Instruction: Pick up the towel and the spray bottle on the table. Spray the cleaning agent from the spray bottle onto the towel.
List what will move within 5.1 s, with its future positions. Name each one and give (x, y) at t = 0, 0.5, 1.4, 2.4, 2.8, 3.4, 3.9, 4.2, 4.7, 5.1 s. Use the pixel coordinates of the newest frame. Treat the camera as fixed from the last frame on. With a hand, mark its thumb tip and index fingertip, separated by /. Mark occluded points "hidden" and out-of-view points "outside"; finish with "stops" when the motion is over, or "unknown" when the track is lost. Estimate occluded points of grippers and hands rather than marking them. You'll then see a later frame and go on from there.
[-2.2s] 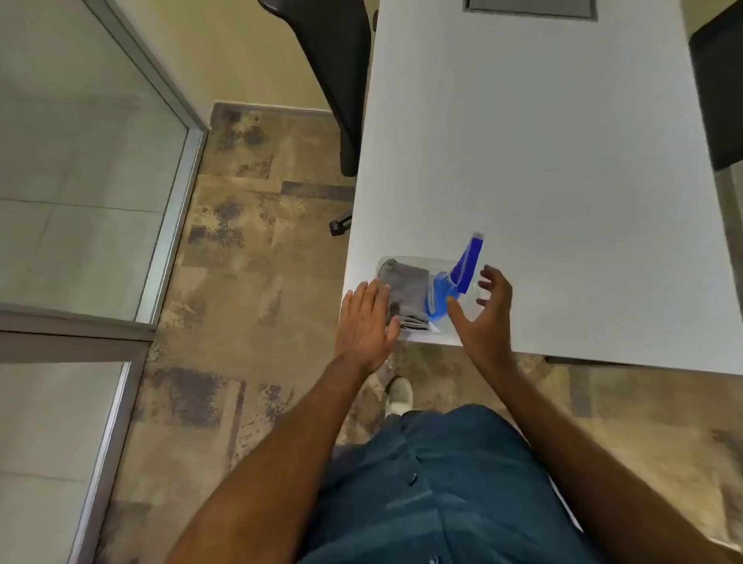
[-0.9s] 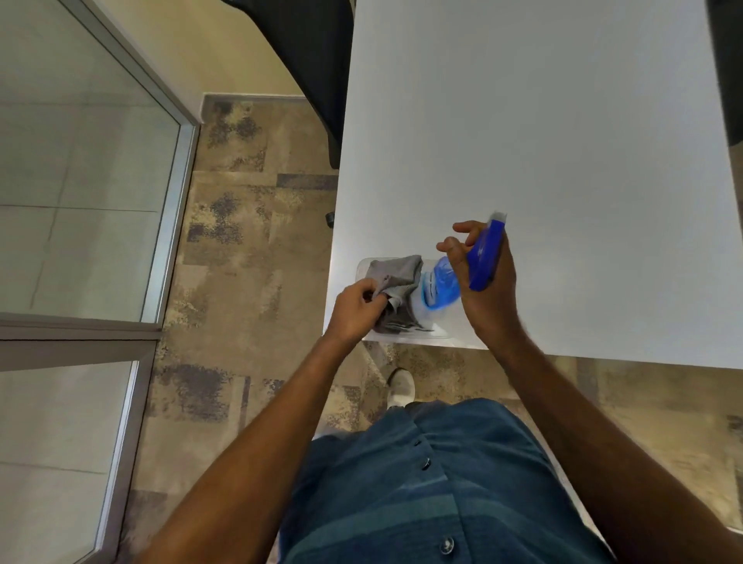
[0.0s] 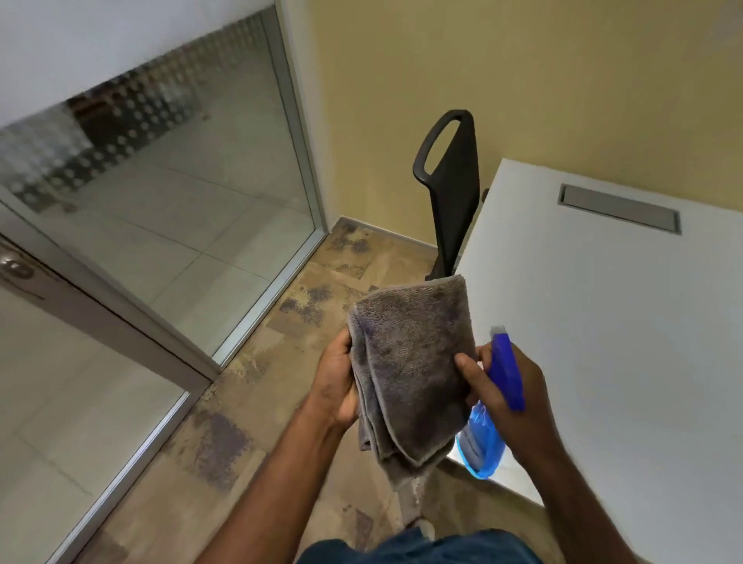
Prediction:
gray towel: (412, 370) (288, 411) (80, 406) (142, 349) (155, 339) (180, 330) (198, 312) (230, 307) (322, 320) (377, 348)
blue spray bottle: (490, 413) (346, 451) outside (109, 416) (146, 392) (186, 386) (230, 377) (268, 372) (362, 365) (472, 382)
left hand: (372, 318)/(402, 324) (242, 382)/(253, 379) outside/(51, 385) (71, 334)/(113, 328) (87, 323)/(125, 319) (114, 316)/(148, 310) (140, 296)/(172, 293) (180, 284)/(206, 289) (295, 287)/(313, 293) (358, 311)/(370, 319)
right hand: (456, 358)/(473, 371) (318, 386)/(339, 408) outside/(36, 515) (88, 353)/(146, 391) (130, 335)/(169, 377) (170, 335)/(214, 375) (223, 328)/(248, 370) (260, 326)/(281, 363) (370, 317)/(367, 348) (484, 341)/(486, 362)

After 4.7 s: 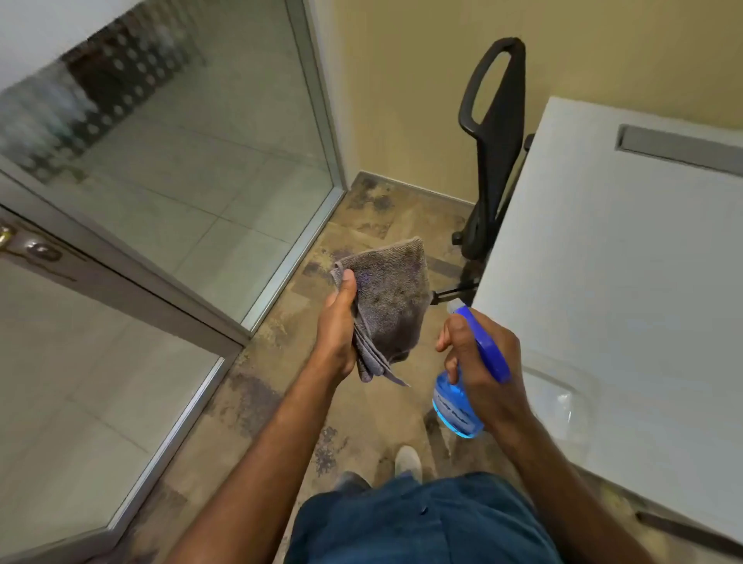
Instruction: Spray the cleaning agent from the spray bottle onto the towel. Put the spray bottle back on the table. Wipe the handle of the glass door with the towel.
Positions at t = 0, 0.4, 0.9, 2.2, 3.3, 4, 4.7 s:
gray towel: (387, 307) (448, 337) (440, 351) (397, 347) (30, 293) outside outside
blue spray bottle: (466, 380) (575, 387) (605, 400) (602, 404) hidden hidden hidden
left hand: (358, 273)/(377, 279) (426, 298)/(439, 306) (421, 309)/(434, 316) (360, 309)/(377, 315) outside/(4, 266) outside outside
right hand: (464, 318)/(453, 349) (586, 339)/(580, 359) (623, 368)/(622, 378) (462, 366)/(472, 348) (5, 305)/(62, 300) outside outside

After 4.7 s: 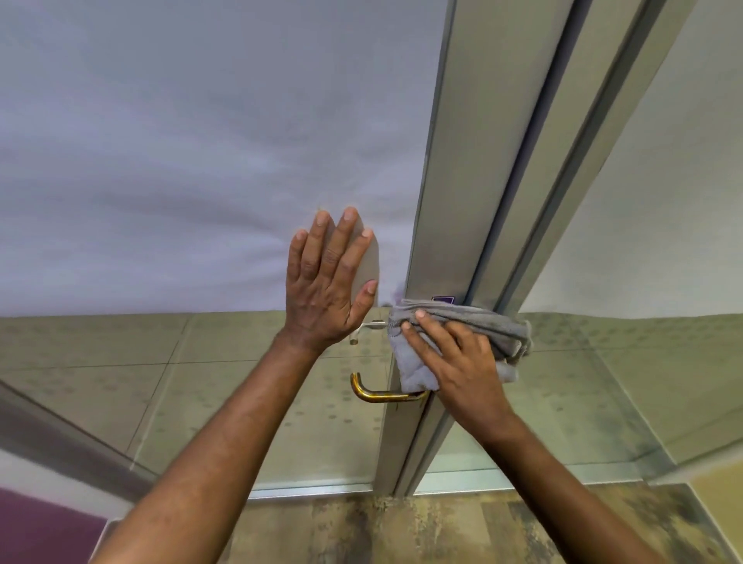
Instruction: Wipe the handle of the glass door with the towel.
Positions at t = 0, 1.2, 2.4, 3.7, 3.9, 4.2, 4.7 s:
gray towel: (459, 337) (487, 340) (462, 362) (465, 362) (468, 370) (439, 405) (431, 386)
right hand: (436, 362)/(414, 322) (463, 362)/(445, 322) (440, 394)/(418, 344) (442, 383)/(418, 342) (444, 387)/(438, 349) (454, 388)/(465, 366) (435, 400)/(443, 368)

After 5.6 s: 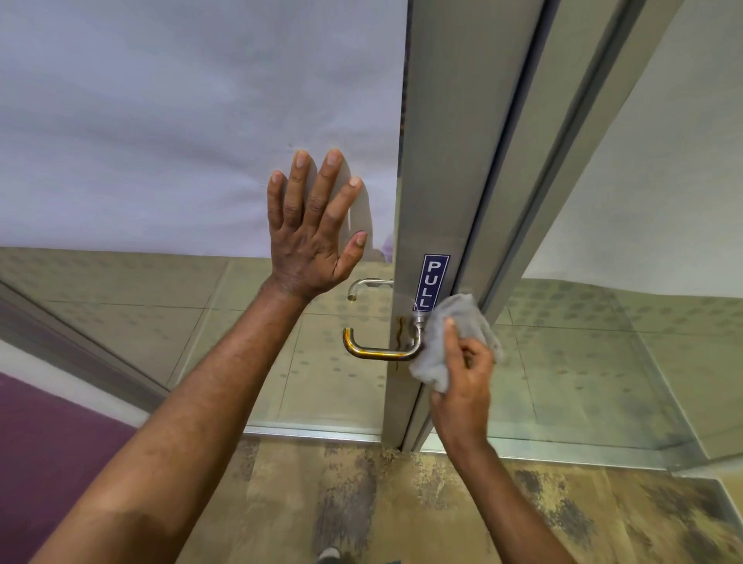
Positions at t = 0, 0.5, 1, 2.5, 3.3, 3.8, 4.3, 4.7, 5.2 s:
gray towel: (453, 337) (441, 351) (426, 350) (396, 375) (407, 366) (382, 364) (418, 367) (379, 364) (378, 361)
right hand: (434, 373)/(457, 326) (424, 368)/(435, 339) (405, 364)/(413, 334) (402, 378)/(403, 362) (394, 367)/(409, 345) (325, 371)/(349, 328) (397, 376)/(432, 340) (321, 356)/(348, 327) (328, 366)/(352, 332)

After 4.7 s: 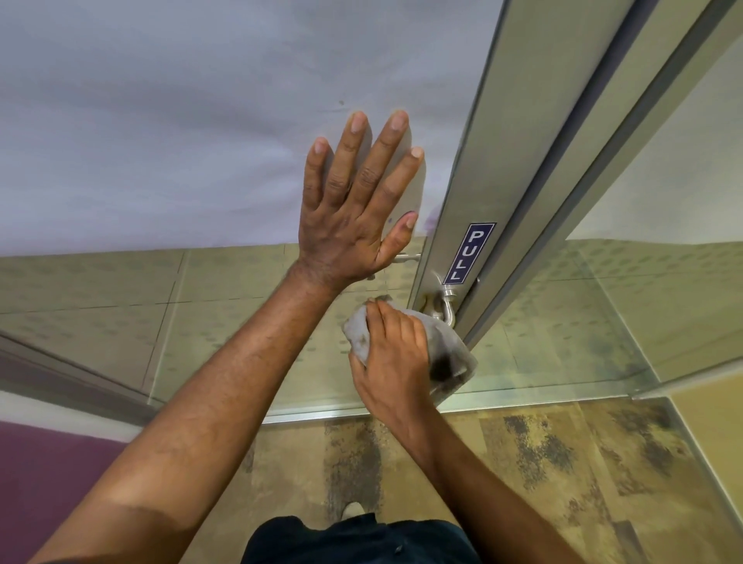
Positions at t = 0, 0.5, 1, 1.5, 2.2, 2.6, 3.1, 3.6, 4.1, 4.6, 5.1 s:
gray towel: (418, 343) (413, 339) (413, 340) (437, 341) (404, 341) (410, 346) (406, 338) (409, 345) (407, 345) (416, 350) (409, 354)
right hand: (355, 343)/(377, 308) (361, 351)/(379, 313) (356, 370)/(366, 337) (398, 389)/(382, 348) (359, 310)/(379, 295) (374, 365)/(391, 322) (367, 336)/(379, 318) (364, 321)/(380, 310) (363, 314)/(380, 303) (387, 386)/(376, 343) (449, 320)/(437, 310)

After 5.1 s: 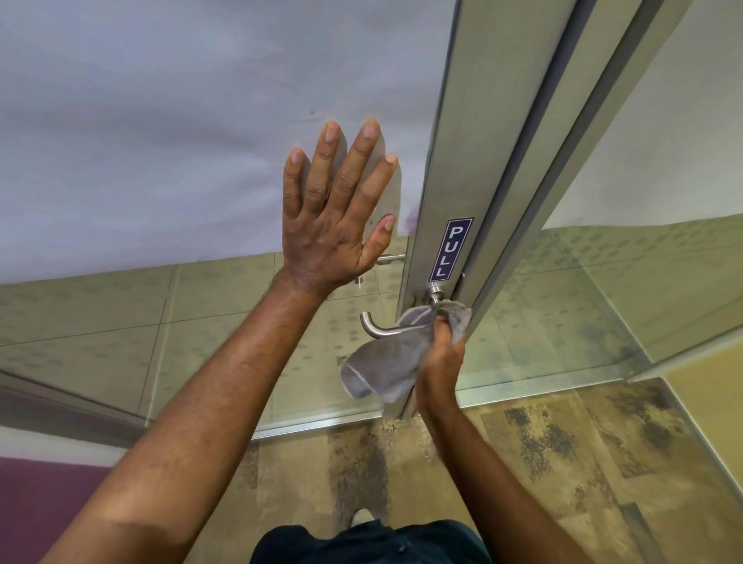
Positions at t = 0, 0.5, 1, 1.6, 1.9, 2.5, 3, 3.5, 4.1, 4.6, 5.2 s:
gray towel: (401, 352) (408, 362) (461, 335) (440, 330) (434, 344) (461, 316) (436, 347) (409, 380) (436, 355) (447, 323) (419, 365)
left hand: (381, 203)/(371, 146) (382, 203)/(372, 144) (383, 206)/(374, 146) (382, 205)/(372, 145) (379, 203)/(372, 144) (381, 203)/(374, 143) (381, 203)/(374, 144) (383, 213)/(381, 156) stops
right hand: (437, 316)/(424, 307) (449, 320)/(428, 319) (458, 328)/(484, 298) (433, 337)/(455, 302) (432, 355)/(438, 320) (448, 336)/(468, 301) (426, 365)/(431, 339) (415, 368)/(411, 360) (445, 337)/(447, 320) (441, 330)/(456, 301) (438, 356)/(443, 341)

